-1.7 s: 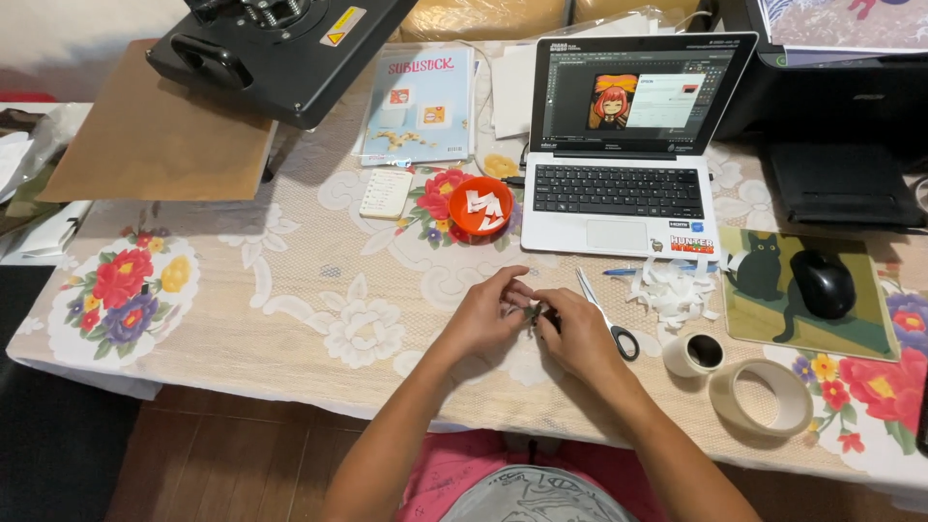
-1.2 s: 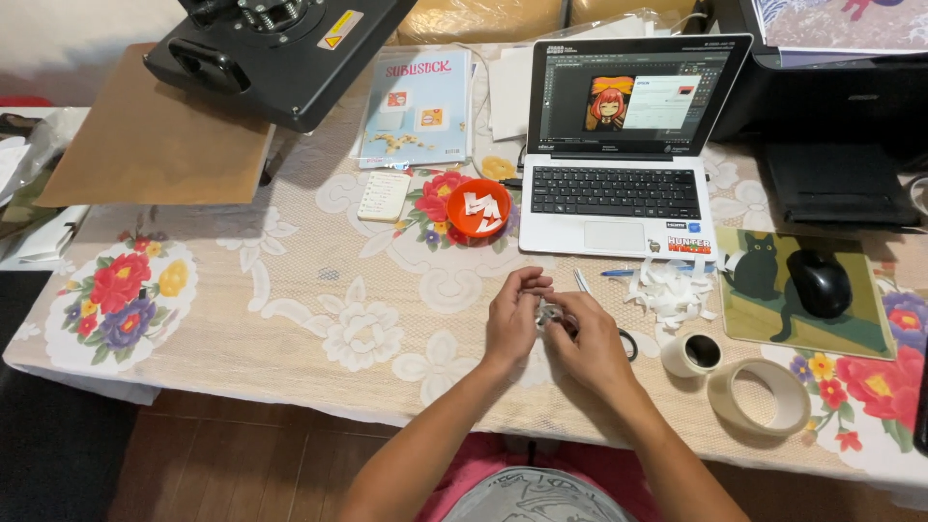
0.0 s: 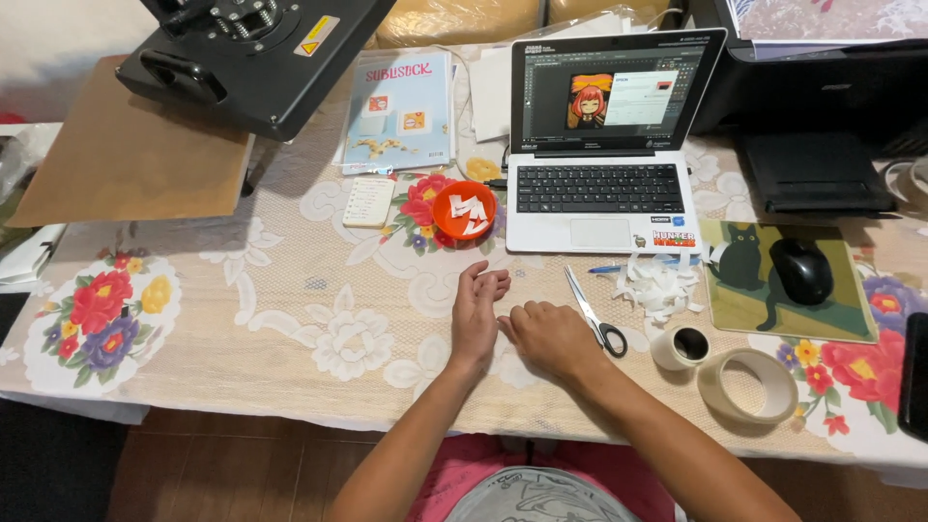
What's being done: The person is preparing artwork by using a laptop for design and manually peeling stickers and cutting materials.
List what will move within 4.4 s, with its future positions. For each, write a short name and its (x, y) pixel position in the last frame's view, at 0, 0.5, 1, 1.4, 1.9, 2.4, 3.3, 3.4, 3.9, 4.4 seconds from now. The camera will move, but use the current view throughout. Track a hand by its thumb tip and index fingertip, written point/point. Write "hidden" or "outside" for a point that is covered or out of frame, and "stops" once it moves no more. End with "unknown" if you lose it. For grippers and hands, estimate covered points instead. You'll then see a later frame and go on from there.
bunch of black and white scraps: hidden (762, 333) outside (926, 237) (924, 267) outside stops
left hand: (489, 279)/(487, 265) (486, 280)/(490, 272) (492, 284)/(498, 277) (490, 286)/(498, 279) (491, 287)/(498, 281) (490, 288)/(499, 282) (498, 290)/(503, 284) stops
right hand: (507, 322)/(525, 332) (785, 292)/(778, 346) outside (921, 224)/(923, 242) outside/(902, 231) outside (734, 333)/(741, 304) (761, 298)/(771, 276) (788, 278)/(807, 251) (783, 277)/(799, 252)

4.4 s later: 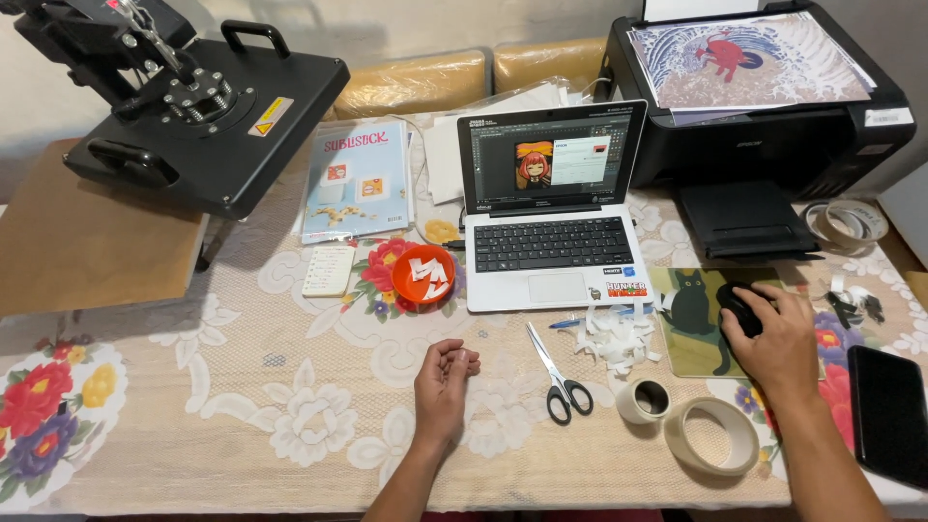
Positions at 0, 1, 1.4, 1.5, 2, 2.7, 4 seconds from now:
red bowl with white pieces: (423, 276) (423, 276) (423, 276) (423, 276) (423, 276) (423, 276) (429, 299)
left hand: (462, 353)/(465, 345) (466, 352)/(468, 345) (468, 352)/(468, 345) (469, 352)/(469, 345) (469, 353)/(470, 346) (477, 355)/(474, 349) (409, 326)/(409, 315)
right hand: (727, 314)/(737, 289) (724, 315)/(739, 289) (724, 318)/(735, 287) (724, 318)/(736, 287) (723, 319)/(736, 288) (723, 315)/(740, 287) (548, 479)/(554, 476)

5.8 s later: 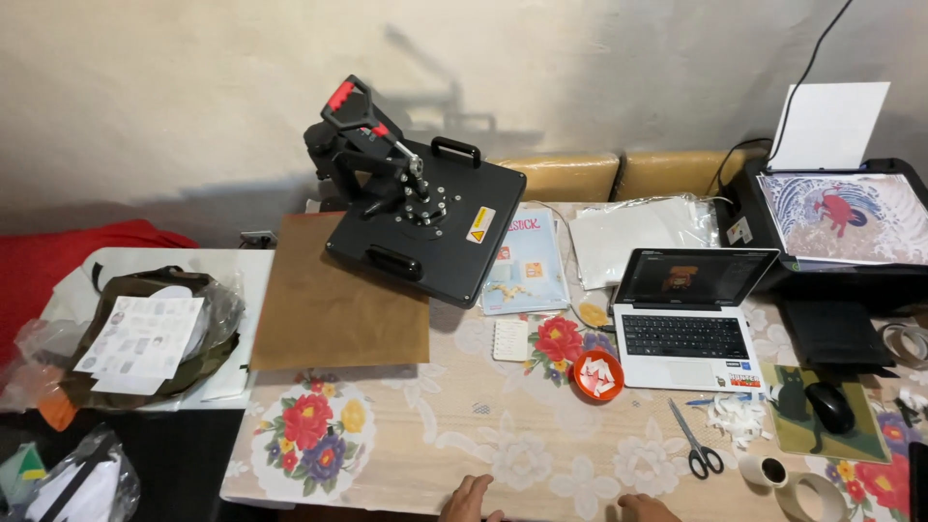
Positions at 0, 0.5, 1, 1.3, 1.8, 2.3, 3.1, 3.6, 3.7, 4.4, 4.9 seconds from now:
white sheets in clear plastic sleeve: (638, 235) (638, 235) (638, 235) (638, 235) (638, 235) (644, 235) (638, 222) (637, 208) (631, 203) (603, 257) (441, 422)
left hand: (500, 512)/(494, 477) (496, 490)/(490, 460) (525, 488)/(516, 465) (523, 459)/(514, 438) unknown

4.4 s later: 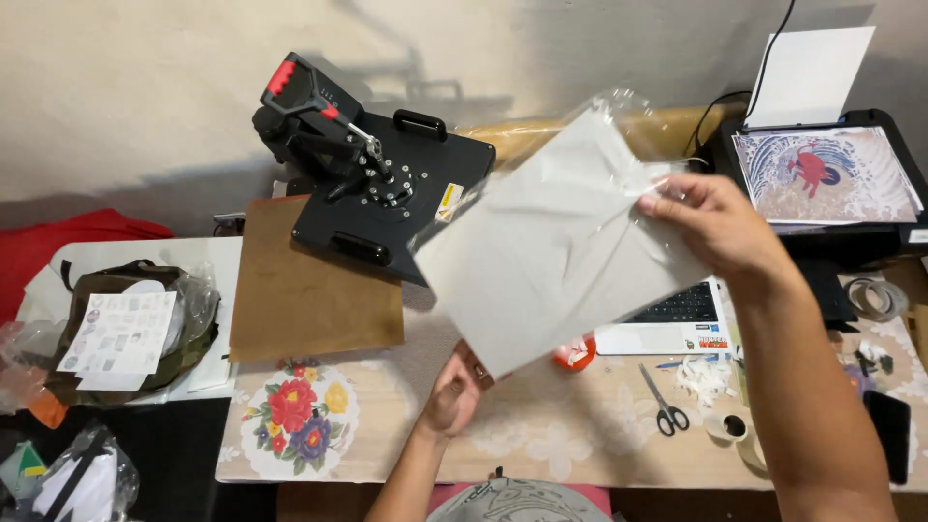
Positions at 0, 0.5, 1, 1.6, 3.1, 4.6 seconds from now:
white sheets in clear plastic sleeve: (558, 246) (427, 399) (428, 438) (474, 412) (620, 194) (631, 195)
left hand: (462, 378)/(476, 328) (355, 440)/(360, 411) (344, 458)/(352, 431) (401, 415)/(408, 385) (483, 341)/(482, 341) (508, 268)/(507, 250)
right hand: (644, 206)/(636, 205) (498, 380)/(486, 378) (485, 454)/(490, 438) (520, 461)/(546, 404) (629, 162)/(639, 154) (528, 284)/(535, 284)

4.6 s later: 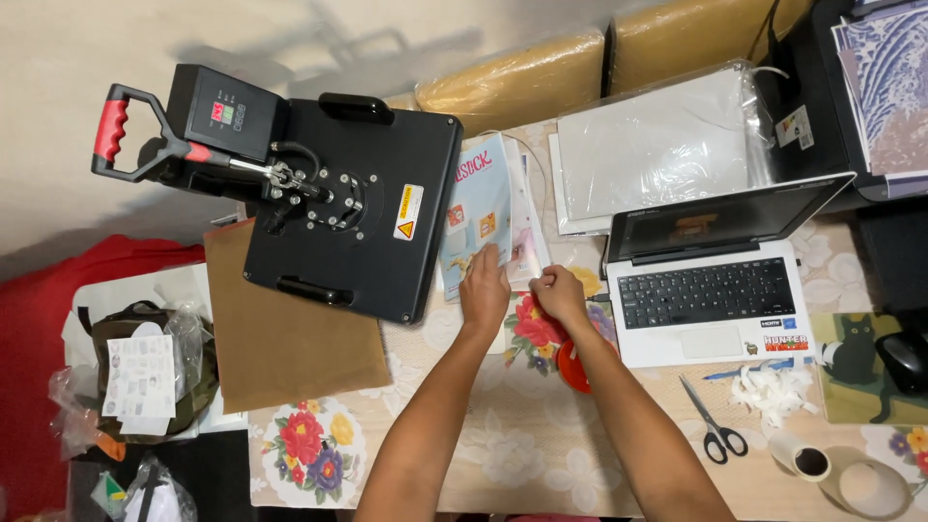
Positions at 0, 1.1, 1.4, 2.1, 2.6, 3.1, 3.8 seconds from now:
right hand: (530, 281)/(542, 274) (536, 269)/(533, 266) (551, 272)/(556, 263) (553, 267)/(557, 256) (519, 259)/(535, 255) (515, 253)/(536, 247) (518, 242)/(524, 237)

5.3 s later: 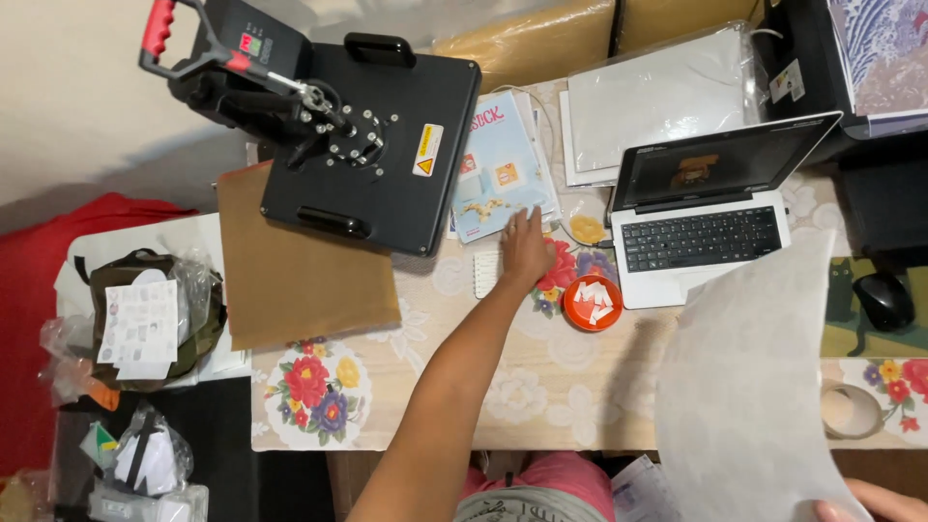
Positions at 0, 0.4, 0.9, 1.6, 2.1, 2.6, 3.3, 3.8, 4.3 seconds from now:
single white paper sheet: (747, 391) (555, 408) (380, 405) (260, 422) (354, 428) (651, 511) outside hidden hidden
left hand: (554, 251)/(539, 214) (454, 406)/(490, 387) (345, 420)/(340, 404) (230, 453)/(230, 442) (315, 447)/(317, 435) (468, 510)/(490, 473) (514, 398)/(517, 390) (508, 392)/(511, 387) (515, 388)/(515, 382)
right hand: (798, 508)/(796, 481) (649, 484)/(643, 460) (428, 422)/(440, 412) (319, 424)/(333, 413) (410, 458)/(427, 448) outside outside unknown

